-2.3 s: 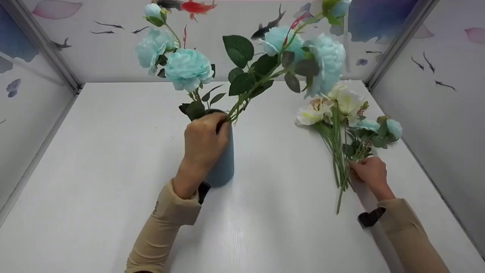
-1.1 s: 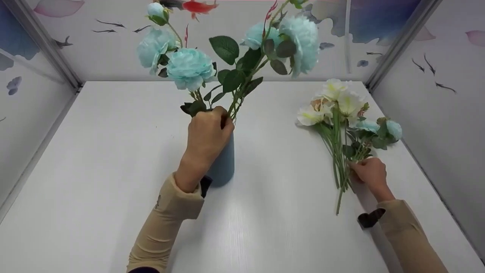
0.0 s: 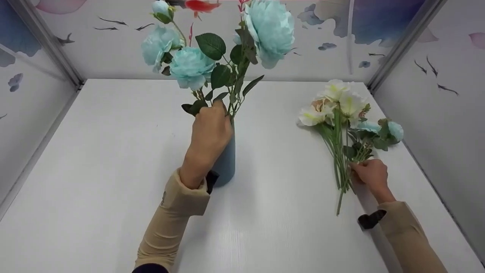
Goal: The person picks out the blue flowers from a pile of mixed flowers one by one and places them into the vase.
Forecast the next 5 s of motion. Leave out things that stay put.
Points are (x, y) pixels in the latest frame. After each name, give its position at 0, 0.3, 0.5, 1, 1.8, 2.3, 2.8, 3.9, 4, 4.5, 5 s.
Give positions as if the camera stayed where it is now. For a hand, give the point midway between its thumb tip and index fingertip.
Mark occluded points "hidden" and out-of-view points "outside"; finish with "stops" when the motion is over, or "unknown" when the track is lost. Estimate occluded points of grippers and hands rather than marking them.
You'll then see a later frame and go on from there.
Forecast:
light blue flower stem: (248, 58) (260, 59) (263, 60) (273, 66) (230, 69) (251, 81) (254, 75) stops
light blue flower stem: (368, 144) (368, 144) (367, 143) (366, 139) (364, 138) (364, 136) (365, 129) (361, 104) (358, 104) (351, 99) (338, 96)
left hand: (229, 117) (231, 120) (231, 120) (236, 117) (221, 123) (224, 120) (240, 127) (262, 144) (263, 144) (271, 149) (280, 155)
right hand: (355, 170) (354, 169) (358, 166) (359, 161) (357, 161) (358, 160) (358, 155) (349, 144) (345, 144) (332, 143) (317, 141)

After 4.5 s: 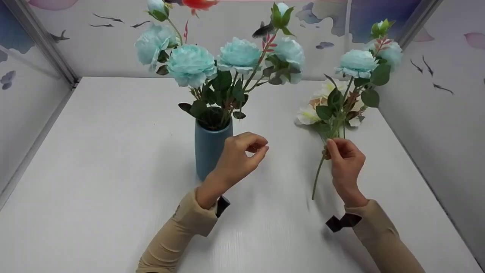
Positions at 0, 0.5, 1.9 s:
light blue flower stem: (349, 97) (337, 94) (318, 94)
left hand: (271, 147) (279, 154) (286, 161)
right hand: (330, 141) (316, 139) (293, 146)

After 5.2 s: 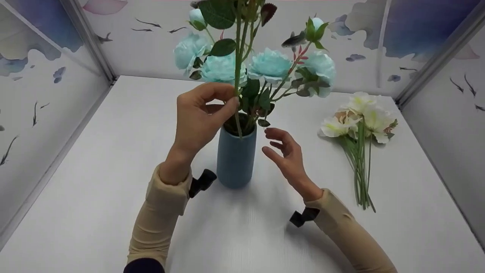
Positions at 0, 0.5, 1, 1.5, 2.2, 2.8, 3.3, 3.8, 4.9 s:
light blue flower stem: (242, 30) (240, 32) (251, 41) (258, 48) (260, 55) (248, 53) (253, 56) (269, 60) (252, 73)
left hand: (240, 99) (238, 93) (240, 104) (242, 114) (243, 120) (244, 116) (243, 117) (246, 115) (240, 123)
right hand: (269, 139) (266, 138) (265, 138) (260, 138) (255, 134) stops

